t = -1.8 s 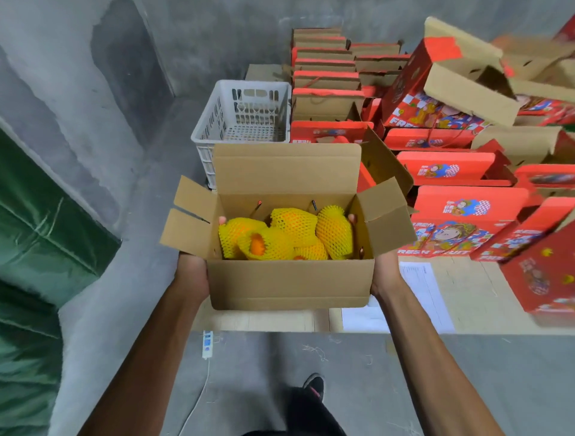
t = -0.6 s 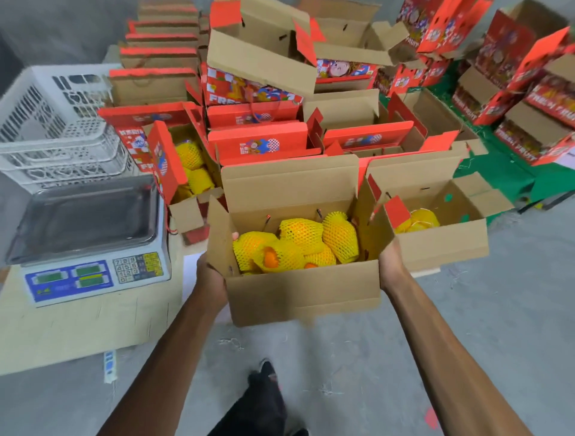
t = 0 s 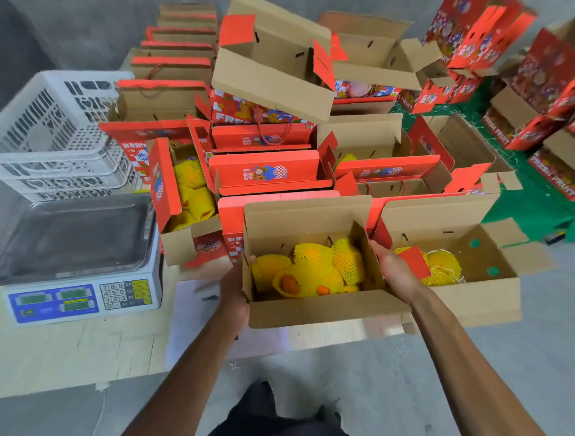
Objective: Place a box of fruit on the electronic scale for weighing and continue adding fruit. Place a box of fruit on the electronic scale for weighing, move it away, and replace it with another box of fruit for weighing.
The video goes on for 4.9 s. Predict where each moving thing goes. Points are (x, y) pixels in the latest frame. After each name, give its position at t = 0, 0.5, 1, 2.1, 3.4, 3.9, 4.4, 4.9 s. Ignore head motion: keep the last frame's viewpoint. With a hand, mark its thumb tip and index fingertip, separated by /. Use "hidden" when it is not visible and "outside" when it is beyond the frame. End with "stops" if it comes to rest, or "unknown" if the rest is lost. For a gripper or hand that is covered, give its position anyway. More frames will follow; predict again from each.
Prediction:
left hand: (256, 258)/(259, 263) (250, 243)/(258, 246) (315, 247)/(321, 238) (383, 178)/(388, 164) (369, 173)/(369, 169) (368, 178)/(369, 169) stops
right hand: (365, 239)/(353, 249) (364, 231)/(352, 238) (384, 226)/(380, 217) (448, 172)/(443, 165) (418, 159)/(417, 156) (417, 167)/(417, 163) (417, 170)/(416, 166) (416, 172)/(415, 169)

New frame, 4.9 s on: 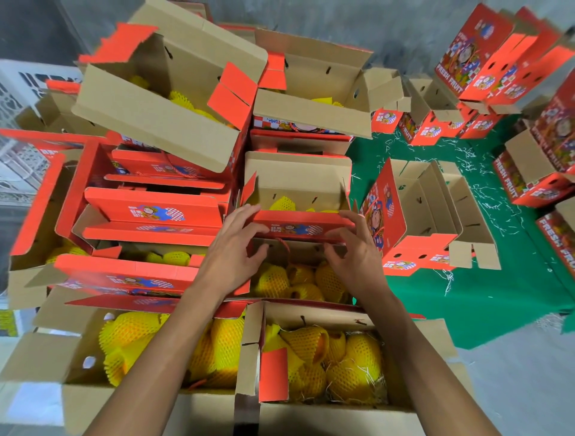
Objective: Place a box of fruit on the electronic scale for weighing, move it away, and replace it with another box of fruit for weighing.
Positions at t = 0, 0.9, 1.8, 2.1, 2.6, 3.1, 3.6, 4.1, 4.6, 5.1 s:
open fruit carton with netted fruit and paper shreds: (334, 367) (334, 367) (334, 367) (334, 367) (325, 372) (327, 365) (347, 361) (381, 375) (220, 417) outside
left hand: (266, 246)/(268, 232) (290, 277)/(289, 277) (307, 318)/(307, 300) (290, 329)/(297, 300) (325, 404)/(326, 394) (348, 431)/(337, 434) (381, 425)/(368, 426) outside outside outside
right hand: (326, 244)/(328, 238) (328, 286)/(327, 284) (355, 307)/(354, 300) (358, 311)/(357, 302) (342, 319)/(349, 312) (345, 323)/(352, 322) (378, 323)/(374, 320) (446, 325)/(437, 306) (198, 368)/(196, 317) outside

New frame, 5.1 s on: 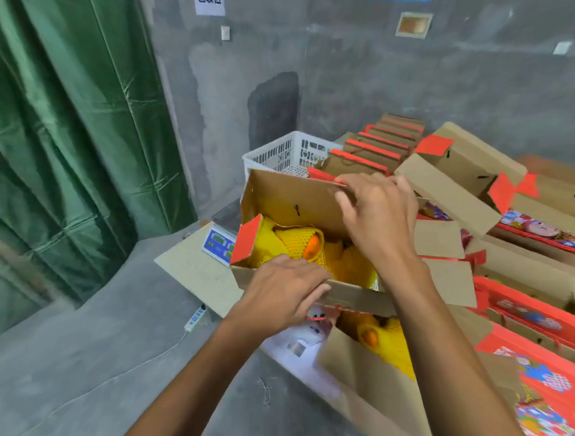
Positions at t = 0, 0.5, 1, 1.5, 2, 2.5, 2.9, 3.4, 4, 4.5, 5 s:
open fruit carton with netted fruit and paper shreds: (319, 247) (248, 197) (252, 184) (253, 187) (250, 189) stops
left hand: (327, 284)/(324, 285) (250, 215)/(251, 220) (247, 194)/(248, 198) (247, 195)/(247, 197) (239, 184)/(241, 190) (226, 179)/(229, 181) stops
right hand: (341, 192)/(340, 189) (263, 152)/(265, 157) (263, 146)/(265, 152) (267, 156)/(272, 160) stops

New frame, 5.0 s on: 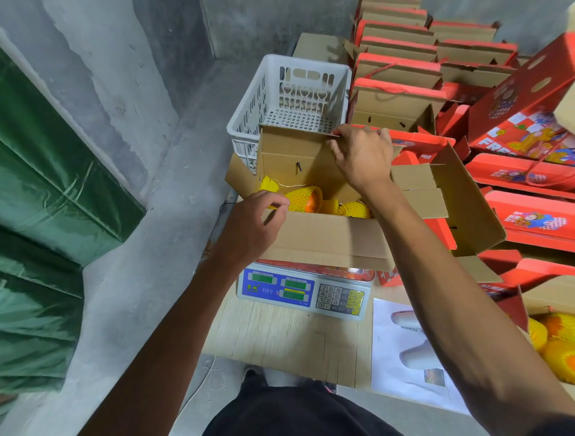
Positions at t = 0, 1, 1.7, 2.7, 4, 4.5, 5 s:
open fruit carton with netted fruit and paper shreds: (317, 205) (318, 205) (316, 203) (320, 202) hidden hidden outside
left hand: (280, 206)/(284, 204) (281, 207)/(285, 205) (283, 206)/(287, 203) (271, 179)/(260, 177) unknown
right hand: (334, 135)/(337, 132) (333, 135)/(336, 133) (334, 139)/(338, 134) (392, 171)/(383, 172) unknown

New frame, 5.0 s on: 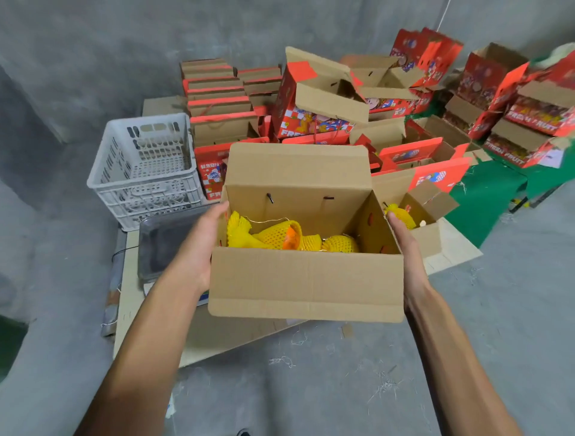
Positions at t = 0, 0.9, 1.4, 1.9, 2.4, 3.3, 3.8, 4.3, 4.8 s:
open fruit carton with netted fruit and paper shreds: (305, 238) (486, 215) (513, 204) (496, 201) (476, 208) (456, 214) (444, 221) (436, 222) (446, 218)
left hand: (234, 198)/(253, 213) (466, 173)/(477, 189) (510, 159)/(503, 176) (504, 167)/(497, 180) (484, 175)/(492, 181) (465, 181)/(445, 189) (457, 184)/(450, 182) (463, 190)/(464, 186) (468, 181)/(472, 177)
right hand: (389, 212)/(365, 215) outside outside outside (558, 169)/(542, 176) (529, 181)/(506, 190) (509, 187)/(492, 195) (500, 191)/(499, 186) (505, 174)/(497, 170)

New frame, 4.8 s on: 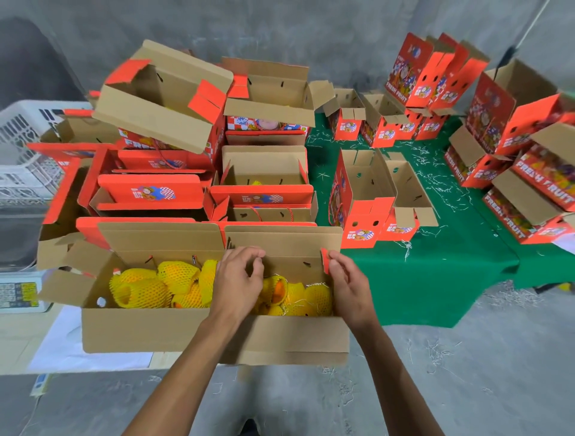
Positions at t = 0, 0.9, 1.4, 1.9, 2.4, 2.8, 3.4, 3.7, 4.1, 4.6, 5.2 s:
open fruit carton with netted fruit and paper shreds: (286, 295) (303, 284) (303, 284) (303, 284) (303, 284) (303, 284) (303, 284) (303, 284) (303, 284) hidden hidden
red fruit carton with yellow-netted fruit: (67, 209) (67, 209) (67, 209) (67, 209) (71, 189) (78, 204) (69, 206) (41, 188) outside outside outside
left hand: (256, 261)/(265, 257) (173, 283)/(173, 272) (81, 270)/(84, 259) (12, 218)/(18, 208) (70, 193)/(57, 182) (62, 188)/(55, 183) (35, 190)/(36, 188) outside/(10, 167) outside outside outside
right hand: (331, 263)/(326, 253) (235, 261)/(227, 248) (132, 244)/(128, 230) (49, 208)/(55, 193) (64, 185)/(82, 182) (85, 183)/(92, 180) (74, 182)/(88, 177) (59, 158)/(75, 158) (26, 121)/(41, 121) outside outside

